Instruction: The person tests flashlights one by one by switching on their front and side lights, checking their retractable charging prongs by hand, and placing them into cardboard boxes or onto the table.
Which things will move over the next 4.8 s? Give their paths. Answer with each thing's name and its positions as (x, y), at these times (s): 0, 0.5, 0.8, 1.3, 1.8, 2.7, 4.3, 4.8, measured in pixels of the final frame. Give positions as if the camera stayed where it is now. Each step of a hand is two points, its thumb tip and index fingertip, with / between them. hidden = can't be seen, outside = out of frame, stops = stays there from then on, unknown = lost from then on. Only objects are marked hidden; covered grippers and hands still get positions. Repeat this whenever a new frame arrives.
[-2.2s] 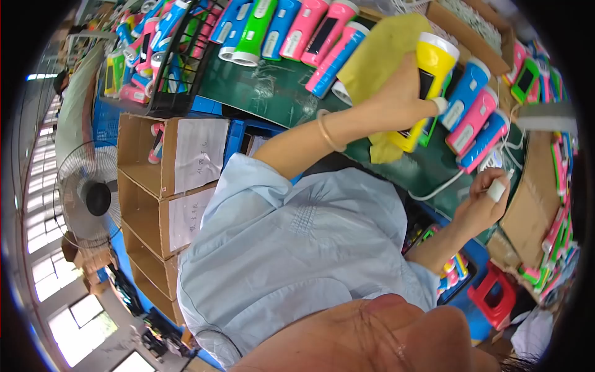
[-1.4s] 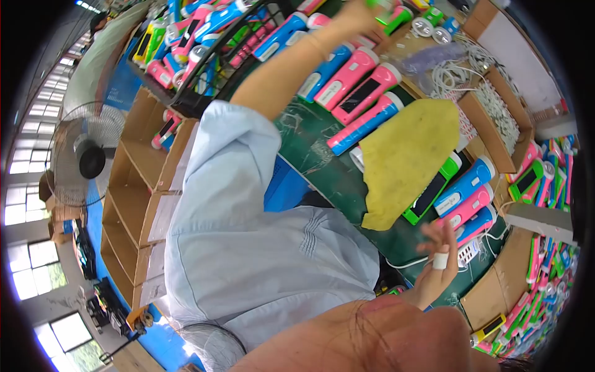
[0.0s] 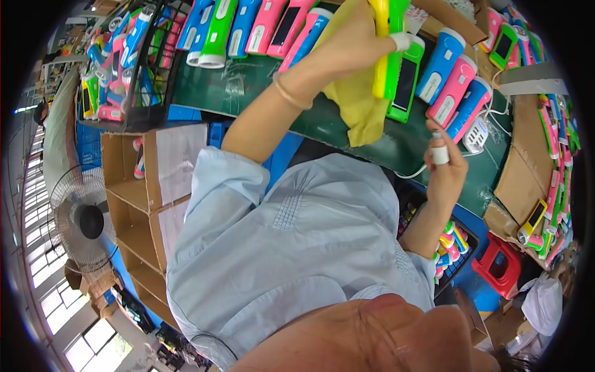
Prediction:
green and yellow flashlight: (389, 42) (400, 64) (392, 83) (376, 93) (375, 118) (383, 110) (533, 181) (533, 181)
white charging cable: (411, 175) (403, 176) (403, 175) (443, 157) (443, 154) (405, 175) (470, 171) (464, 156)
left hand: (415, 40)/(408, 30) (394, 40)/(415, 49) (400, 52)/(410, 59) (378, 83)/(410, 83) (395, 132)/(394, 111) (400, 133)/(391, 85) outside outside
right hand: (436, 136)/(431, 123) (414, 102)/(419, 94) (397, 154)/(397, 141) (373, 160)/(403, 128) (400, 141)/(396, 140) (410, 122)/(411, 126) (503, 172)/(504, 157) (423, 130)/(410, 116)

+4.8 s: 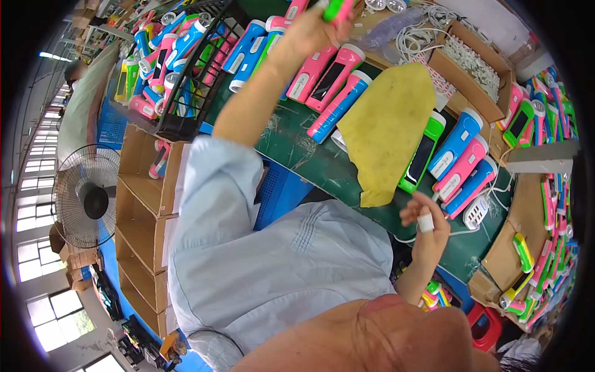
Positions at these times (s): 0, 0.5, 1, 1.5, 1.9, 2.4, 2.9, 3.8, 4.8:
pink and green flashlight: (338, 9) (415, 211) (413, 194) (402, 165) (385, 165) (389, 201) (393, 254) (396, 209) (392, 207)
white charging cable: (456, 233) (443, 234) (446, 240) (405, 242) (399, 242) (424, 232) (435, 229) (401, 246) (437, 224)
left hand: outside/(347, 7) (396, 207)/(407, 189) (432, 156)/(434, 166) (430, 119)/(414, 71) (410, 106)/(421, 105) (400, 139)/(418, 139) (397, 252)/(414, 238) (398, 216)/(412, 176) (405, 155)/(413, 149)
right hand: (426, 207)/(418, 192) (404, 208)/(418, 201) (414, 218)/(413, 213) (438, 215)/(437, 200) (419, 201)/(423, 194) (373, 253)/(377, 238) (378, 221)/(396, 204) (415, 214)/(409, 221) (389, 203)/(391, 184)

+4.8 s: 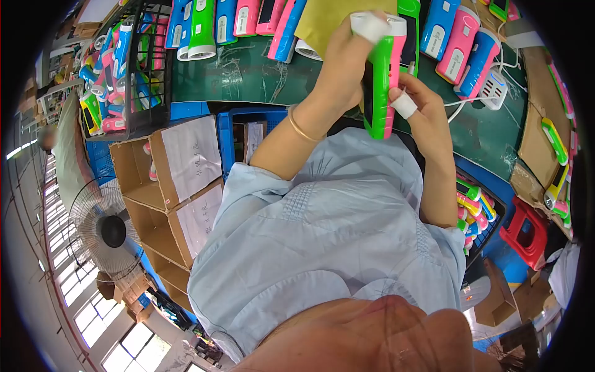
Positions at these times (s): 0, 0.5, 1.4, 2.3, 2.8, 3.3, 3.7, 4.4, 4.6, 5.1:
pink and green flashlight: (384, 76) (379, 64) (393, 65) (546, 129) (546, 129) (520, 147) (544, 129) (551, 151) stops
pink and yellow flashlight: hidden hidden hidden outside (424, 63) (396, 70) (403, 61) (386, 19) (354, 15) (388, 46)
white charging cable: (457, 104) (443, 88) (451, 99) (500, 114) (474, 109) (506, 133) (530, 127) (499, 144) (427, 137) (479, 115)
white USB power strip: (493, 90) (493, 90) (493, 90) (493, 90) (493, 90) (493, 90) (511, 101) (494, 91) stops
left hand: (375, 21)/(387, 20) outside/(405, 19) (351, 8)/(410, 36) outside (385, 77)/(392, 63) (409, 50)/(414, 46) (415, 38)/(421, 45) (404, 1)/outside outside (408, 22)/(408, 18)
right hand: (389, 92)/(383, 74) (389, 94)/(369, 77) (392, 86)/(387, 73) (467, 105)/(449, 90) (414, 73)/(416, 64) (512, 143)/(527, 143) (544, 145)/(553, 143) (525, 164)/(516, 129) (453, 107)/(444, 96) (409, 66)/(410, 56)

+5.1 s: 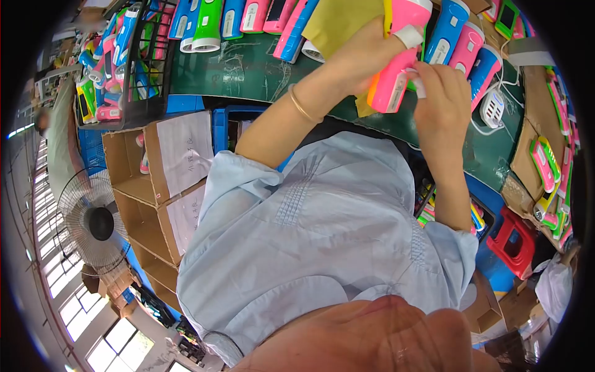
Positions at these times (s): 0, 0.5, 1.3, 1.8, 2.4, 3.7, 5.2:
pink and yellow flashlight: (397, 56) (380, 61) (408, 107) (395, 84) (358, 44) (99, 91) (99, 91)
blue and pink flashlight: hidden hidden hidden hidden hidden outside (372, 12)
white charging cable: (479, 128) (459, 131) (471, 129) (476, 124) (423, 146) (474, 121) (425, 148)
left hand: (419, 35)/(418, 31) (365, 6)/(402, 17) (403, 131)/(408, 76) (412, 111)/(401, 65) (371, 65)/(335, 7) outside outside
right hand: (416, 77)/(418, 68) (387, 152)/(389, 147) (430, 117)/(421, 118) (421, 104)/(420, 114) (458, 113)/(446, 111) (425, 103)/(410, 87) (457, 112)/(451, 97)

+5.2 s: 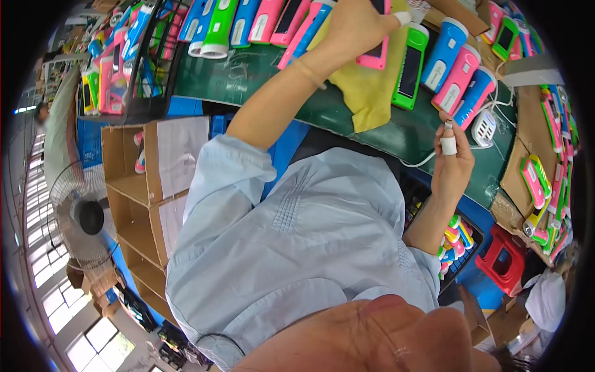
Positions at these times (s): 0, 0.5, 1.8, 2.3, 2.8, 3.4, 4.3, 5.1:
blue and pink flashlight: (376, 33) (401, 69) (376, 111) (379, 94) (386, 104) (382, 105) (376, 94) (541, 148)
white charging cable: (416, 164) (409, 163) (410, 164) (453, 144) (414, 163) (463, 145) (449, 130) (485, 140)
left hand: (393, 5)/outside (403, 33)/(417, 44) (389, 137)/(401, 95) (403, 94)/(402, 68) (402, 117)/(399, 73) (398, 124)/(390, 76) (340, 26)/(402, 56) outside
right hand: (449, 130)/(444, 116) (418, 96)/(422, 93) (423, 136)/(426, 112) (409, 125)/(415, 102) (434, 130)/(422, 136) (407, 114)/(408, 113) (385, 107)/(386, 94) (516, 141)/(519, 130)

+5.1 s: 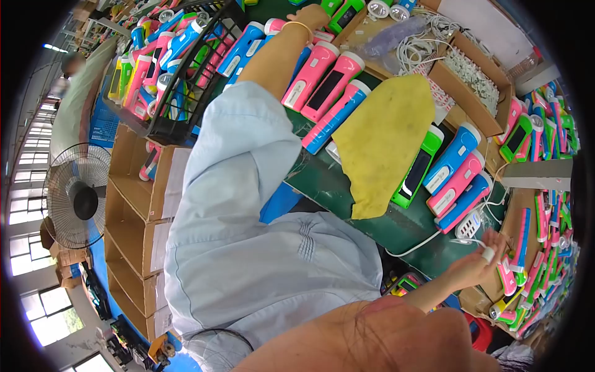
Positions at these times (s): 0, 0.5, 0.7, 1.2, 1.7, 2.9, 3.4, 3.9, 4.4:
green and pink flashlight: (329, 7) (412, 19) (443, 92) (396, 215) (404, 189) (396, 189) (396, 201) (396, 205) (397, 207)
white charging cable: (465, 242) (442, 250) (444, 255) (427, 251) (442, 258) (394, 266) (395, 265) (394, 266) (430, 251)
left hand: (320, 25)/(314, 23) (367, 33)/outside (406, 118)/(400, 76) (400, 226)/(414, 192) (424, 163)/(427, 177) (423, 162)/(425, 161) (419, 180)/(426, 169) (417, 183)/(424, 179) (411, 187)/(418, 188)
right hand: (493, 246)/(500, 235) (387, 228)/(389, 211) (406, 219)/(417, 194) (379, 227)/(395, 207) (416, 241)/(430, 226) (404, 217)/(405, 212) (402, 228)/(405, 222) (399, 238)/(401, 232) (377, 247)/(387, 244)

